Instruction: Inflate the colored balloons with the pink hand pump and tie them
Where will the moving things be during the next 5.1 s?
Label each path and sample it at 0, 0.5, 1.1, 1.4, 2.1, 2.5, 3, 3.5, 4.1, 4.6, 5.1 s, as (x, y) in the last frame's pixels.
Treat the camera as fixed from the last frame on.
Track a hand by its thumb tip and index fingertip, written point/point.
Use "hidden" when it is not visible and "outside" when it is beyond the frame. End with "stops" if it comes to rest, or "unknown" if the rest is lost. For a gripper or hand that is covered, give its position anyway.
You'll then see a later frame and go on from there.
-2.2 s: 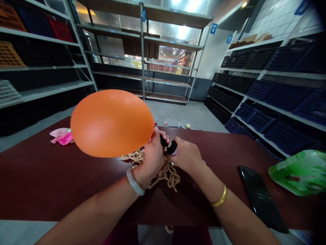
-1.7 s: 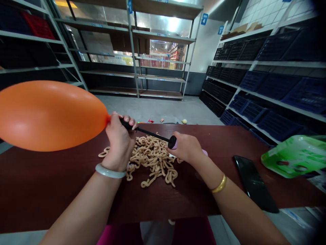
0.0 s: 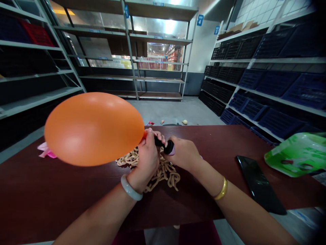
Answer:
orange balloon: (95, 129) (41, 108) (65, 129) (42, 102) (89, 131) (35, 115) (91, 125) (66, 100) (95, 118) (57, 93) (69, 114)
left hand: (154, 128)/(155, 135) (121, 116)/(117, 123) (150, 125)/(152, 134) (118, 114)/(117, 122) (154, 128)/(156, 135) (119, 117)/(115, 122) (152, 128)/(153, 134) (134, 120)/(134, 126) (148, 127)/(150, 134) (134, 119)/(134, 127) (134, 120)/(135, 128)

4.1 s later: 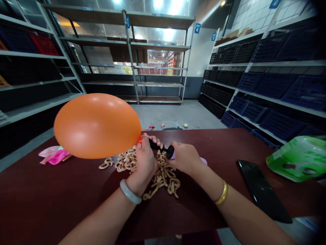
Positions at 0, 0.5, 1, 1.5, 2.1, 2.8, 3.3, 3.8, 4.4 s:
orange balloon: (98, 126) (64, 104) (74, 122) (85, 132) (59, 126) (84, 114) (61, 123) (100, 136) (88, 126)
left hand: (149, 133)/(150, 139) (135, 126)/(135, 133) (135, 126)/(136, 134) (152, 133)/(154, 140) (129, 126)/(130, 131) (145, 131)/(143, 136) (131, 128)/(127, 131) (155, 136)/(155, 140) (140, 131)/(141, 134)
right hand: (166, 157)/(173, 150) (164, 157)/(172, 149) (167, 156)/(174, 149) (163, 157)/(171, 151) (167, 156)/(174, 150) (162, 156)/(170, 151) (167, 156)/(175, 149) (164, 157)/(167, 146) (166, 155)/(168, 145)

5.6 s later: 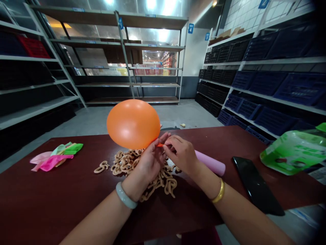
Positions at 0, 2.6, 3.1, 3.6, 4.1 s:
orange balloon: (133, 125) (115, 98) (112, 106) (94, 112) (96, 114)
left hand: (160, 140)/(167, 134) (124, 127)/(125, 127) (115, 125)/(116, 127) (112, 123)/(115, 126) (111, 124)/(114, 127)
right hand: (166, 146)/(166, 147) (156, 142)/(151, 143) (149, 131)/(149, 133) (156, 142)/(156, 144) (145, 118)/(148, 125)

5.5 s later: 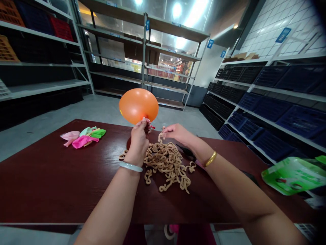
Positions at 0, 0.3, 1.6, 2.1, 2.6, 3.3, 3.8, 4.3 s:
orange balloon: (139, 107) (138, 108) (166, 117) (169, 109) (155, 95) (160, 115) (174, 113) (178, 119)
tan curved balloon clip: (161, 135) (164, 132) (163, 129) (157, 127) (159, 128) (166, 132) (174, 137) (176, 140)
left hand: (148, 118)/(147, 121) (149, 119)/(149, 122) (166, 127)/(164, 132) (163, 126)/(158, 129) (165, 130)/(162, 129) (168, 129)/(168, 135) (174, 135)/(175, 138) (175, 137)/(176, 139)
right hand: (161, 136)/(161, 138) (167, 127)/(167, 128) (164, 125)/(164, 128) (171, 118)/(170, 127) (158, 130)/(157, 130) (170, 134)/(169, 137) (177, 136)/(176, 137) (176, 138)/(176, 139)

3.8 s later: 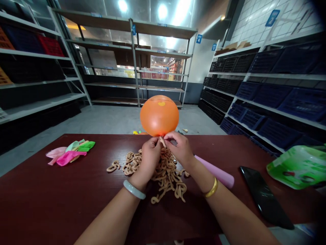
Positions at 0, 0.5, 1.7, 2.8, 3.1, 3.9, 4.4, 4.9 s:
orange balloon: (159, 116) (164, 121) (159, 117) (161, 117) (159, 113) (161, 119) (166, 121) (163, 119)
left hand: (162, 139)/(165, 141) (163, 141)/(166, 143) (164, 141)/(167, 140) (164, 140)/(167, 141) (165, 140)/(167, 140) (166, 141)/(169, 142) (167, 139)/(168, 144) (168, 142)/(170, 143)
right hand: (165, 140)/(164, 141) (164, 142)/(165, 144) (168, 141)/(168, 141) (166, 141)/(167, 140) (169, 138)/(169, 140) (170, 138)/(171, 140) (169, 138)/(169, 138) (169, 141)/(170, 142)

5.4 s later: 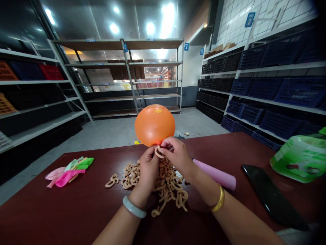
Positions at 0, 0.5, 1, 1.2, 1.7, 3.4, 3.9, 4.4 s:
tan curved balloon clip: (158, 152) (159, 150) (163, 150) (169, 147) (173, 145) hidden hidden hidden
hot pink uninflated balloon: (67, 178) (67, 178) (67, 178) (67, 178) (67, 178) (67, 178) (89, 159) (108, 142)
left hand: (162, 149)/(163, 147) (158, 147)/(160, 147) (161, 149)/(163, 149) (166, 151)/(168, 154) (169, 151)/(171, 155) (123, 142)/(127, 138) unknown
right hand: (162, 149)/(162, 148) (163, 146)/(165, 147) (165, 144)/(164, 146) (170, 140)/(169, 143) (173, 136)/(174, 141) unknown

